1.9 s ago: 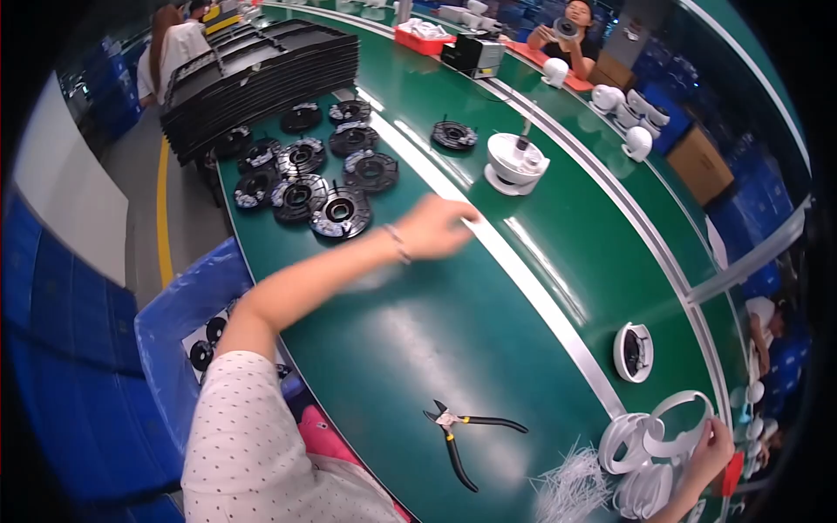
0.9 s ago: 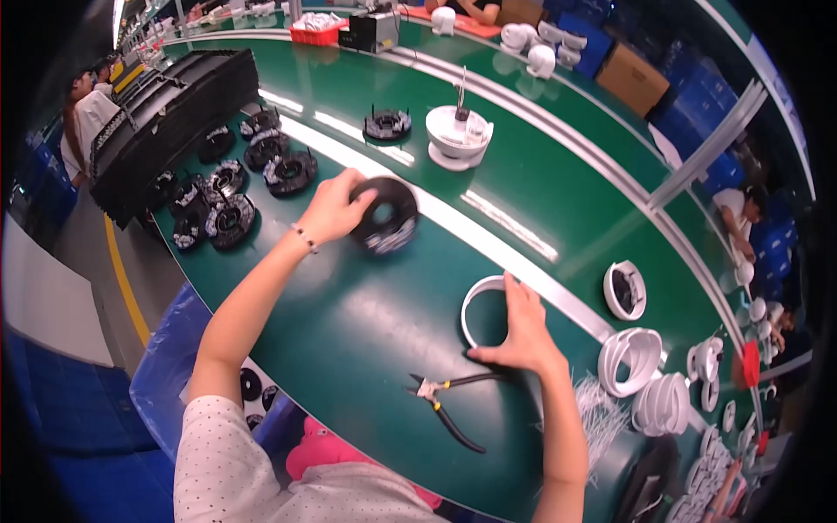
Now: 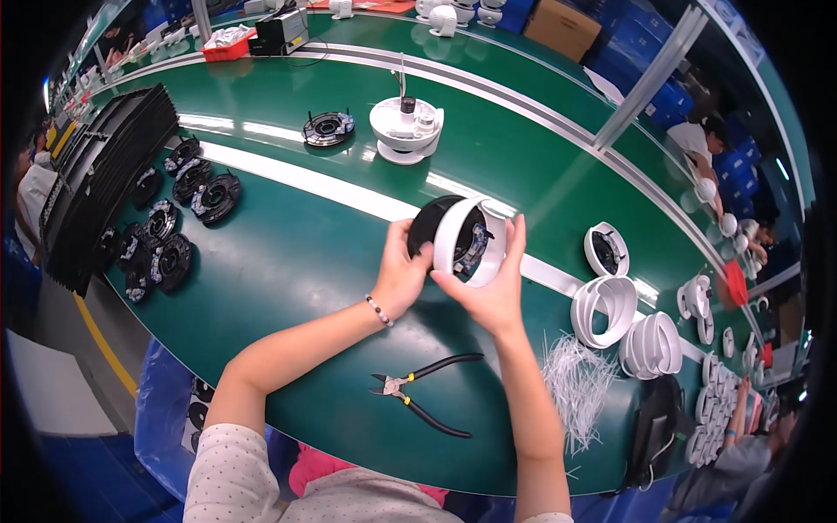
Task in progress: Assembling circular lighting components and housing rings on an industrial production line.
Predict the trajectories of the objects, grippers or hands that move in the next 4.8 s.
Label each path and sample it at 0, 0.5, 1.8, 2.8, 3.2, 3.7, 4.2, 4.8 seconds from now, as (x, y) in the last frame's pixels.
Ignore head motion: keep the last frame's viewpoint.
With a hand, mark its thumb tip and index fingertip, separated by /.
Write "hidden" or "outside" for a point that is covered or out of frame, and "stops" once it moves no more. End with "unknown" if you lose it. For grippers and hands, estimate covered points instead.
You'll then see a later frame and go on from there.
yellow and black cutting pliers: (405, 388) (405, 388) (405, 388) (578, 118) (540, 146) (612, 148) (431, 377) (420, 379)
black disc with circuit board: (445, 238) (438, 250) (516, 211) (602, 235) stops
white housing ring: (471, 242) (452, 250) (518, 209) (602, 236) stops
black disc with circuit board: (328, 128) (328, 128) (328, 128) (328, 128) (328, 128) (328, 128) (494, 178) (485, 196)
left hand: (429, 248)/(422, 218) (409, 208)/(455, 219) (499, 186)/(511, 189) (477, 150)/(468, 148) (505, 135)/(496, 137) (530, 158)/(524, 163) (480, 180)/(484, 166) (465, 184)/(467, 178)
right hand: (441, 276)/(525, 219) (423, 299)/(506, 209) (470, 360)/(513, 276) (608, 143)/(597, 116) (571, 155)/(560, 137) (636, 173)/(633, 152) (449, 400)/(459, 359) (592, 347)/(638, 276)

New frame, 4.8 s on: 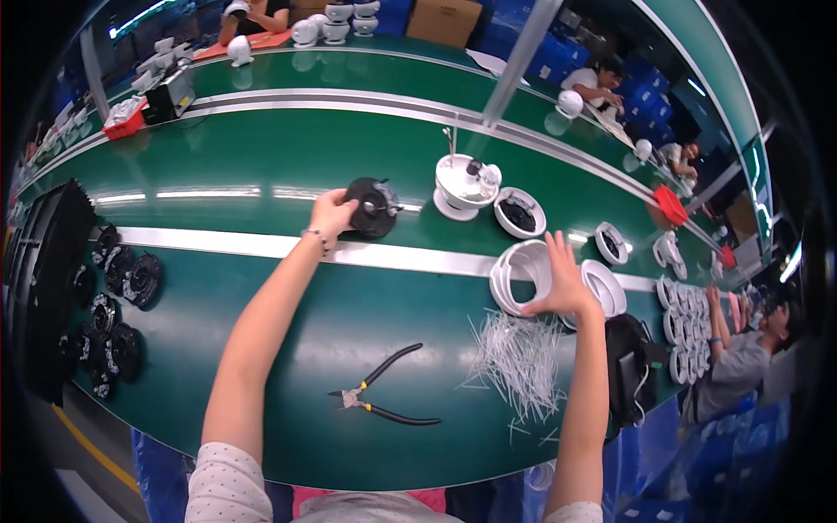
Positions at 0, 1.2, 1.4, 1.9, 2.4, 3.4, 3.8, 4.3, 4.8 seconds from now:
black disc with circuit board: (370, 208) (300, 265) (301, 270) (274, 277) (318, 259) (393, 220) stops
white housing ring: (527, 276) (342, 261) (327, 270) (305, 277) (333, 261) (393, 220) stops
black disc with circuit board: (141, 278) (141, 278) (141, 278) (141, 278) (141, 278) (141, 278) (144, 286) (201, 292) (501, 311)
white housing ring: hidden (509, 275) (509, 275) (509, 275) (509, 275) (521, 265) (400, 301) (392, 305) (384, 286)
left hand: (356, 200)/(358, 193) (321, 253)/(356, 247) (305, 235)/(355, 242) (299, 238)/(350, 241) (334, 245)/(360, 234) (250, 242)/(253, 218) (149, 298)/(147, 255) (208, 280)/(198, 269) (469, 302)/(463, 281)
right hand: (526, 313)/(550, 232) (338, 296)/(396, 229) (326, 310)/(381, 231) (322, 323)/(342, 227) (328, 295)/(372, 218) (516, 274)/(519, 280) (386, 331)/(397, 330) (397, 350)/(378, 267) (397, 341)/(401, 267)

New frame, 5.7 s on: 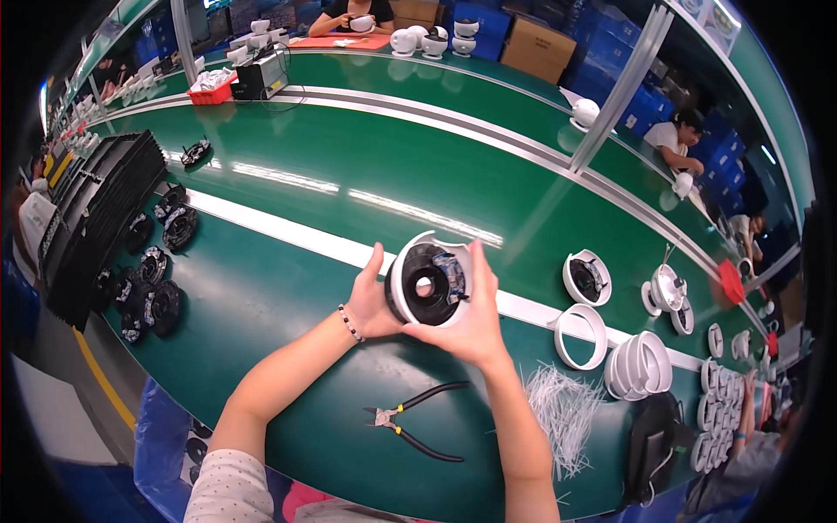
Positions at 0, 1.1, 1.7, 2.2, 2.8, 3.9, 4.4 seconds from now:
black disc with circuit board: (430, 282) (411, 312) (422, 325) (535, 302) (489, 288) stops
white housing ring: (433, 278) (413, 313) (422, 324) (538, 300) (489, 288) stops
black disc with circuit board: (180, 228) (180, 228) (180, 228) (180, 228) (180, 228) (302, 300) (401, 288)
white housing ring: (581, 337) (581, 337) (581, 337) (581, 337) (585, 323) (424, 327) (415, 295)
left hand: (382, 244)/(440, 255) (385, 245)/(448, 271) (403, 269)/(445, 284) (462, 248)/(489, 257) (423, 207)/(413, 188) (307, 287)/(298, 258) (392, 291)/(410, 267)
right hand: (409, 328)/(483, 242) (419, 360)/(448, 255) (433, 363)/(442, 264) (472, 347)/(509, 276) (569, 351)/(571, 346) (424, 363)/(444, 278) (389, 324)/(463, 262)

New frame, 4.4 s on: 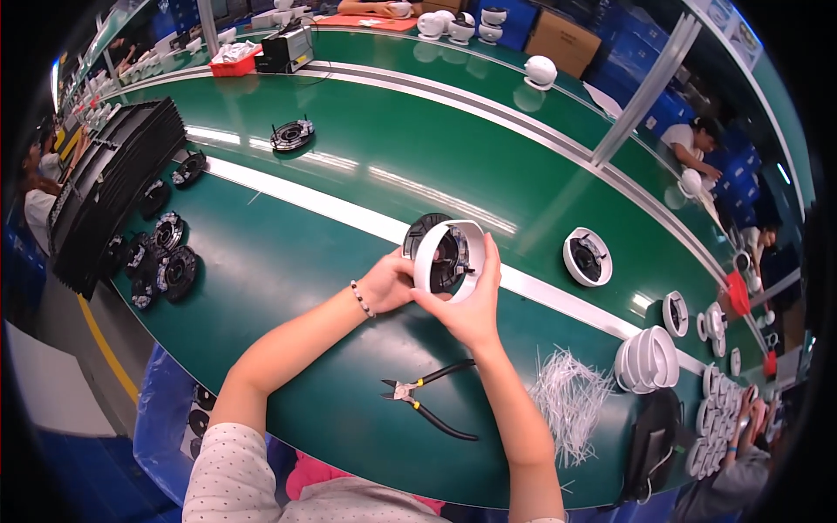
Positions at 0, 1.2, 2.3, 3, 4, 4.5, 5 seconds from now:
black disc with circuit board: (437, 254) (435, 258) (480, 261) (559, 247) stops
white housing ring: (450, 261) (440, 266) (478, 262) (559, 247) stops
black disc with circuit board: (293, 135) (293, 135) (293, 135) (293, 135) (415, 195) (389, 238) (381, 235)
white housing ring: (653, 358) (653, 358) (653, 358) (657, 363) (490, 305) (459, 302) (476, 301)
left hand: (420, 261)/(438, 240) (408, 234)/(448, 241) (438, 243)/(461, 236) (506, 192)/(499, 188) (392, 186)/(395, 171) (385, 238)/(392, 217) (386, 231)/(391, 215)
right hand: (416, 293)/(492, 238) (428, 313)/(488, 236) (421, 301)/(496, 241) (653, 352)/(657, 358) (502, 353)/(515, 343) (473, 311)/(486, 286) (471, 345)/(493, 267)

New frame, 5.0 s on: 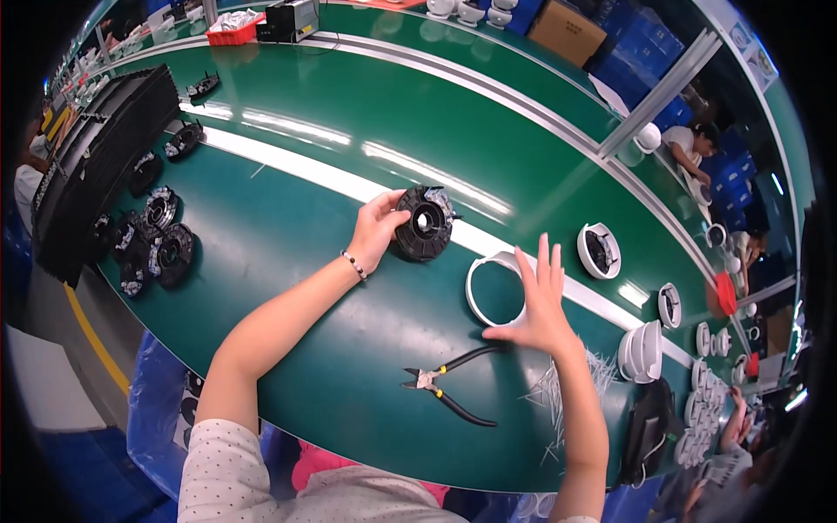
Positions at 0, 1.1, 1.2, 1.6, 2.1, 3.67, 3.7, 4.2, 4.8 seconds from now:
black disc with circuit board: (422, 222) (417, 281) (434, 274) (446, 280) (414, 265) (604, 231) stops
white housing ring: (500, 290) (461, 286) (460, 282) (433, 279) (416, 267) (601, 230) (595, 224) (603, 228) (603, 228)
white housing ring: (646, 352) (646, 352) (646, 352) (646, 352) (646, 352) (654, 353) (655, 351) (654, 308) (497, 291)
left hand: (407, 213)/(411, 197) (423, 271)/(430, 246) (428, 254)/(435, 243) (403, 217)/(452, 243) (387, 209)/(451, 237) (530, 189)/(538, 196) (528, 183)/(533, 187) (464, 174)/(440, 144) (326, 132)/(312, 108)
right hand: (491, 333)/(517, 257) (446, 306)/(505, 255) (434, 309)/(500, 254) (400, 320)/(473, 228) (393, 311)/(472, 224) (653, 348)/(663, 348) (650, 350)/(655, 353) (628, 335)/(634, 327) (538, 307)/(534, 292)

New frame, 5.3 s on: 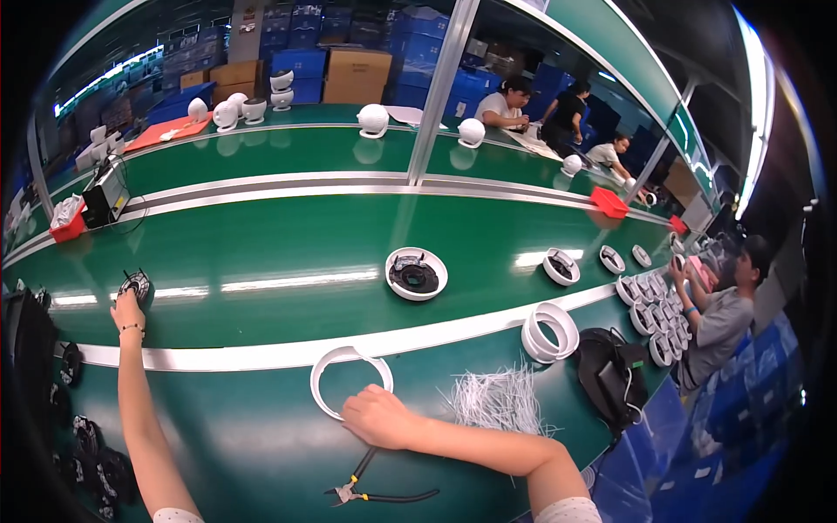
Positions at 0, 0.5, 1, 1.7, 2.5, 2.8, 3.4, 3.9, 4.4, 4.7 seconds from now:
black disc with circuit board: (136, 289) (204, 360) (233, 417) (230, 396) (228, 387) (228, 387) (212, 389) (205, 378) (261, 378) (236, 373)
white housing ring: (351, 383) (347, 395) (352, 403) (346, 400) (343, 401) (345, 400) (251, 229) (259, 274) (298, 340) (312, 326)
left hand: (132, 306)/(132, 295) (216, 382)/(202, 372) (225, 373)/(207, 354) (215, 375)/(211, 368) (204, 367)/(203, 361) (204, 365)/(203, 359) (213, 360)/(211, 352) (209, 350)/(207, 343) (276, 369)/(253, 337) (283, 354)/(251, 323)
right hand: (349, 423)/(354, 420) (383, 421)/(368, 417) (342, 438)/(328, 372) (352, 436)/(338, 358) (348, 436)/(336, 360) (351, 436)/(339, 360) (277, 263)/(282, 158) (292, 304)/(271, 205) (290, 366)/(339, 302) (312, 356)/(361, 292)

